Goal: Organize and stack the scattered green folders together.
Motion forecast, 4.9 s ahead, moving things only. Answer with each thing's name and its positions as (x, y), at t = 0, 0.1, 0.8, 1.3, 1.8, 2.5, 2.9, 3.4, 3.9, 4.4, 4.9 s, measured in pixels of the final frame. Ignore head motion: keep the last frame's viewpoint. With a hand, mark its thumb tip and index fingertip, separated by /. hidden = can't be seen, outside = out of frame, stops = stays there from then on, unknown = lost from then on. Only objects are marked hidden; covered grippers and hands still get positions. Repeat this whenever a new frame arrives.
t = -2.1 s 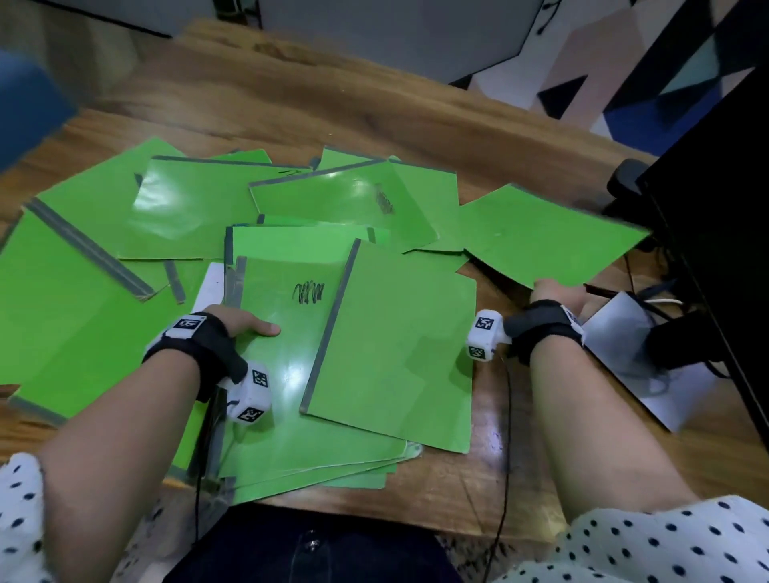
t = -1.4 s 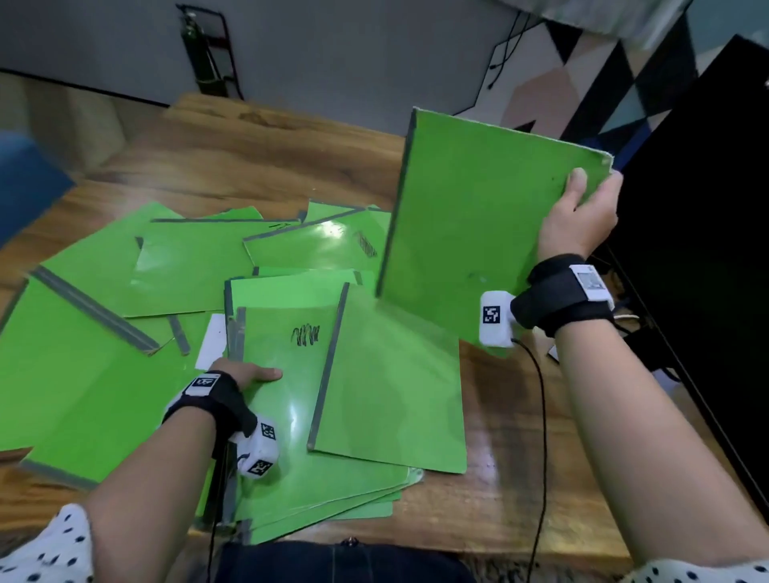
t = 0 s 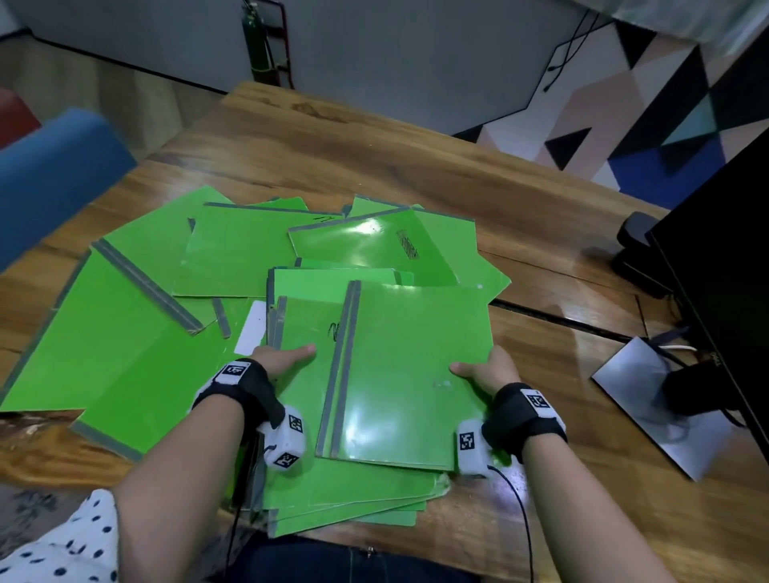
stack of green folders: (310, 415) (306, 416) (340, 403) (347, 404) (306, 368) (230, 346) (234, 346) (220, 340) (203, 375) (203, 372) (268, 382)
plain green folder: (336, 373) (319, 386) hidden hidden hidden hidden hidden hidden hidden hidden hidden
green folder with small dent: (408, 375) (394, 384) (343, 403) (348, 404) (309, 374) (233, 357) (237, 356) (222, 346) (197, 375) (197, 372) (261, 381)
green folder with scribbled-out patch: (373, 244) (373, 244) (373, 244) (373, 244) (373, 244) (362, 255) (380, 222) (407, 173) (298, 329) (292, 339) (390, 385)
plain green folder: hidden hidden hidden hidden hidden (358, 382) (358, 382) (358, 382) (358, 382) (384, 413) (463, 494)
left hand: (316, 349)/(277, 363) (316, 339)/(280, 360) (316, 365)/(264, 357) (322, 353)/(270, 365) (267, 323)/(226, 347) (180, 297)/(147, 324) (189, 295)/(158, 319) (158, 285)/(134, 325) (155, 311)/(129, 346) (167, 313)/(129, 342) (231, 324)/(193, 354)
right hand: (449, 372)/(474, 365) (428, 372)/(462, 356) (388, 372)/(420, 370) (406, 362)/(432, 369) (366, 314)/(396, 314) (369, 280)/(408, 306) unknown

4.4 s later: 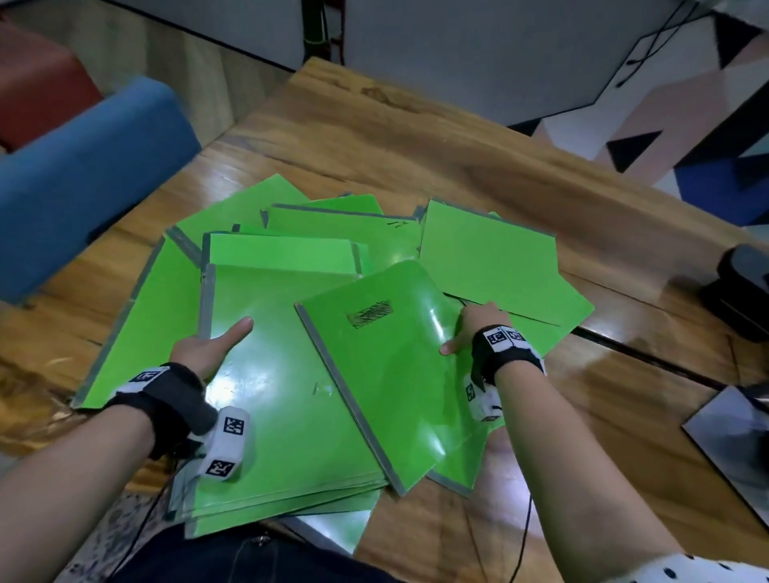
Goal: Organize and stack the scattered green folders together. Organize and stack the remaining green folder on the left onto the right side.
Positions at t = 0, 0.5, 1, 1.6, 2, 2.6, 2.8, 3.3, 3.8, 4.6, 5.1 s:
stack of green folders: (282, 385) (348, 402) (423, 413) (415, 436) (431, 418) (463, 411) (483, 397) (533, 363) (523, 352) (533, 374) (530, 370)
green folder with small dent: (276, 385) (342, 401) (423, 413) (404, 440) (373, 412) hidden hidden hidden hidden hidden hidden
green folder with scribbled-out patch: (387, 367) (531, 463) outside (627, 408) (534, 454) (580, 493) (590, 475) (588, 395) (569, 383) (576, 398) (560, 385)
plain green folder: (463, 445) (566, 558) outside (440, 357) (385, 397) hidden hidden hidden hidden hidden hidden
green folder with red HR label: (348, 228) (348, 228) (348, 228) (348, 228) (348, 228) (348, 228) (348, 228) (369, 310) (384, 376) (394, 228) (372, 284)
left hand: (254, 322)/(208, 345) (321, 342)/(271, 364) (398, 345)/(340, 364) (393, 349)/(351, 378) (410, 362)/(354, 383) (445, 362)/(380, 368) (469, 349)/(402, 349) (381, 367)/(364, 346) (368, 355)/(327, 320) (357, 224)/(315, 225) (341, 322)/(322, 288)
right hand: (435, 353)/(466, 337) (563, 397)/(574, 349) (748, 325)/(756, 271) (596, 364)/(599, 342) (516, 421)/(532, 396) (531, 369)/(517, 383) (533, 374)/(546, 390) (595, 322)/(607, 333) (579, 305)/(600, 308) (576, 319)/(611, 350) (576, 318)/(608, 340)

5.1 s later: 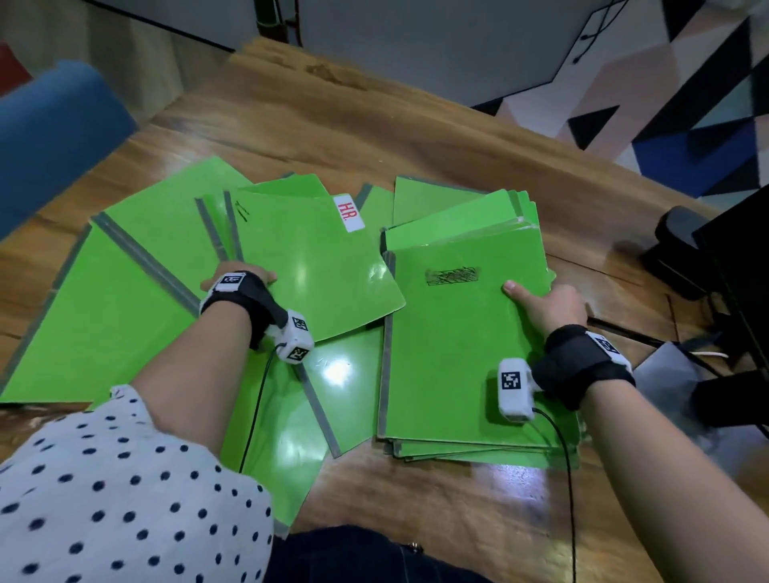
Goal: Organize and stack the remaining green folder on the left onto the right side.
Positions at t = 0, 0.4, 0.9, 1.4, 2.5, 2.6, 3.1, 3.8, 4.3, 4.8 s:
stack of green folders: (469, 337) (466, 340) (446, 376) (455, 384) (449, 369) (452, 365) (470, 364) (460, 381) (431, 383) (443, 412)
green folder with scribbled-out patch: (469, 339) (466, 345) (445, 382) (480, 379) hidden hidden hidden hidden hidden hidden
green folder with red HR label: (312, 262) (322, 242) (410, 272) (397, 352) (458, 367) (462, 364) (481, 370) (466, 396) (432, 401) hidden
plain green folder: (282, 189) (243, 147) (338, 323) (418, 471) hidden hidden hidden hidden hidden hidden
green folder with handwritten Security label: (376, 214) (376, 214) (376, 214) (376, 214) (366, 247) (364, 250) (357, 278) (363, 269) (380, 205) (443, 371)
green folder with black H.R label: (345, 385) (345, 385) (345, 385) (345, 385) (345, 385) (345, 385) (345, 385) (315, 263) (360, 100) (362, 419)
left hand: (278, 300)/(259, 268) (270, 235)/(261, 224) (363, 218)/(364, 184) (349, 344)/(324, 314) (348, 277)/(309, 259) (340, 276)/(321, 268) (342, 341)/(329, 335) (320, 318)/(325, 320) (311, 164)/(325, 161) (344, 350)/(339, 340)
right hand: (506, 281)/(541, 301) (508, 291)/(539, 317) (494, 328)/(512, 348) (515, 341)/(500, 360) (501, 330)/(516, 349) (508, 323)/(520, 346) (528, 312)/(542, 334) (517, 339)/(529, 360) (486, 358)/(493, 374) (534, 340)/(497, 352)

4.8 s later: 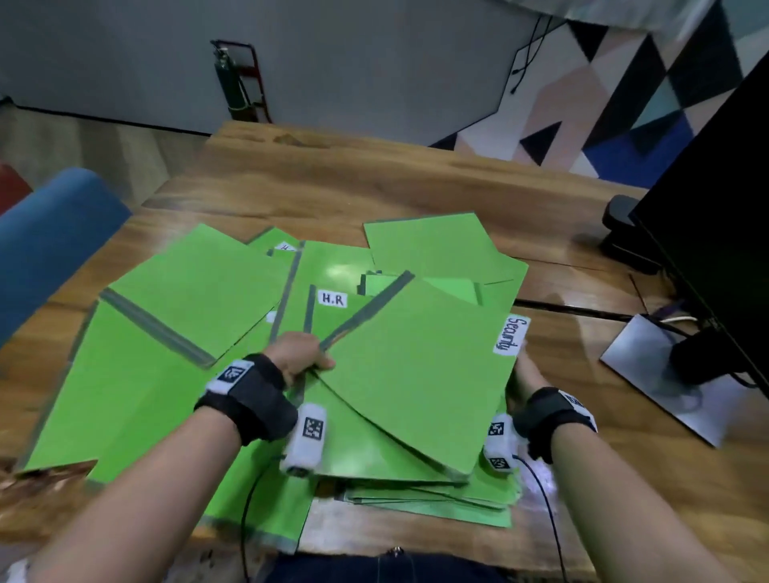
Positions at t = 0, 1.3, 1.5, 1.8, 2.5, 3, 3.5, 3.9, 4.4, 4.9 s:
stack of green folders: (439, 415) (432, 401) (431, 399) (421, 398) (421, 396) (423, 398) (429, 399) (429, 401) (431, 409) (435, 410)
green folder with handwritten Security label: (421, 367) (433, 388) (433, 386) (422, 388) (421, 390) (425, 390) (435, 384) (435, 388) (439, 396) (442, 397)
green folder with black H.R label: (354, 421) (372, 309) (375, 313) hidden hidden hidden hidden hidden hidden hidden
green folder with torn label scrap: (162, 421) (162, 421) (162, 421) (191, 420) (176, 444) (147, 400) (293, 382) (296, 379) (338, 313) (356, 321)
plain green folder: (327, 267) (327, 267) (327, 267) (327, 267) (327, 267) (327, 267) (327, 267) (327, 267) (315, 266) (304, 266)
left hand: (332, 366)/(326, 357) (390, 364)/(360, 347) (403, 359)/(365, 340) (319, 380)/(317, 347) (298, 438)/(306, 375) (271, 370)/(279, 357) (347, 369)/(363, 329) (274, 397)/(190, 410) (299, 309)/(271, 303) (314, 312)/(284, 309)
right hand: (507, 332)/(478, 350) (494, 341)/(495, 354) (473, 355)/(490, 367) stops

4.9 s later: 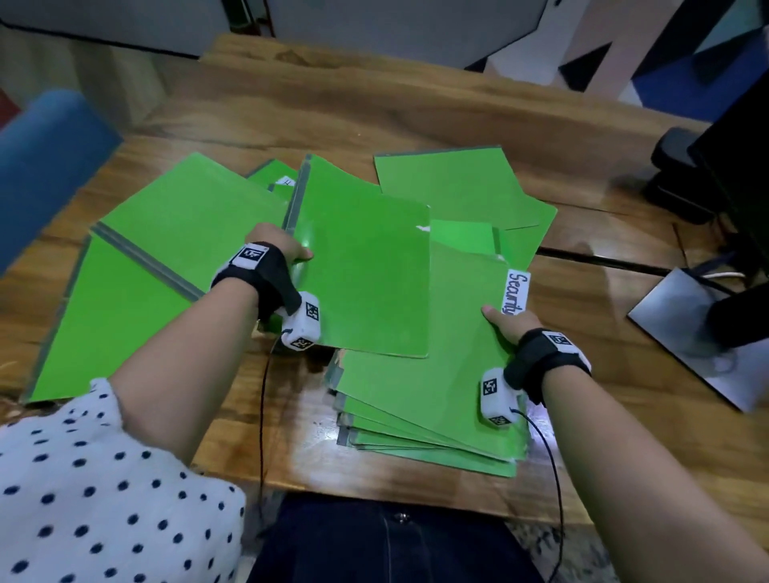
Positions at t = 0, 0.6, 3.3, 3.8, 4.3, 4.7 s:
stack of green folders: (442, 361) (435, 358) (432, 349) stops
green folder with handwritten Security label: (451, 349) (435, 352) hidden hidden hidden hidden
green folder with torn label scrap: (361, 264) (398, 172) (424, 344) (424, 338) (427, 337) (432, 343)
plain green folder: (300, 198) (482, 72) hidden hidden hidden hidden
green folder with uppercase SECURITY label: (190, 219) (190, 219) (192, 216) (193, 214) (199, 215) (222, 194)
left hand: (315, 254)/(284, 249) (351, 147)/(339, 128) (216, 270)/(207, 288) (233, 262)/(181, 280) (207, 264)/(200, 270) (181, 242)/(179, 245)
right hand: (482, 308)/(502, 324) (493, 306)/(494, 325) (470, 306)/(512, 325) (469, 305)/(513, 323) (470, 305)/(515, 320) (473, 306)/(520, 316)

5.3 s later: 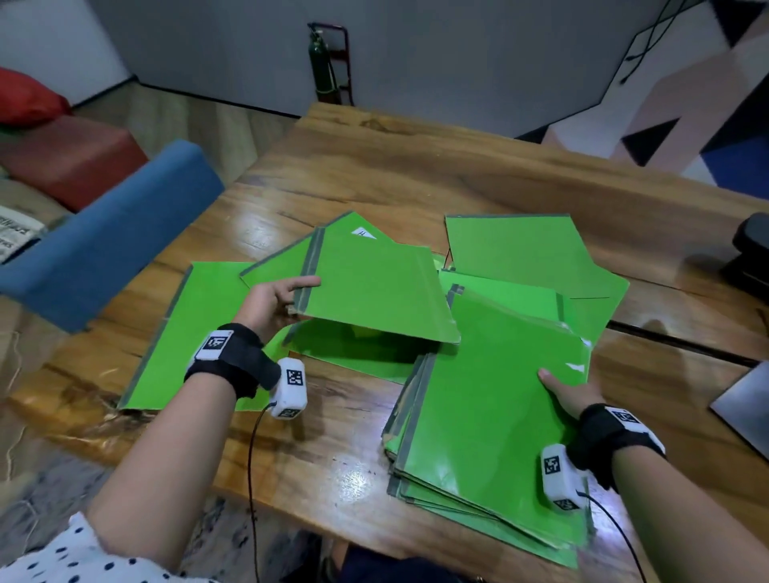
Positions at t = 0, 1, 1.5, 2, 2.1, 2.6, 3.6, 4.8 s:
green folder with torn label scrap: (495, 415) (494, 414) (495, 412) (496, 413) (497, 412) (495, 414) (550, 492) hidden
green folder with uppercase SECURITY label: (379, 286) (380, 237) (355, 234) (373, 320) (372, 319) (387, 237) (459, 423) (486, 391)
green folder with torn white sticker: (354, 346) (354, 346) (354, 346) (324, 255) (323, 254) (310, 327) hidden hidden
left hand: (289, 308)/(316, 290) (342, 166)/(343, 172) (310, 228)/(298, 230) (325, 311)/(305, 298) (324, 310)/(303, 296) (347, 198)/(365, 180) (399, 365)/(397, 340) (355, 349)/(324, 320)
right hand: (538, 373)/(580, 391) (538, 375)/(583, 392) (538, 373)/(586, 389) (540, 374)/(585, 390) (540, 375)/(586, 389) (538, 375)/(582, 392) (584, 360)/(574, 383) (533, 371)/(560, 391)

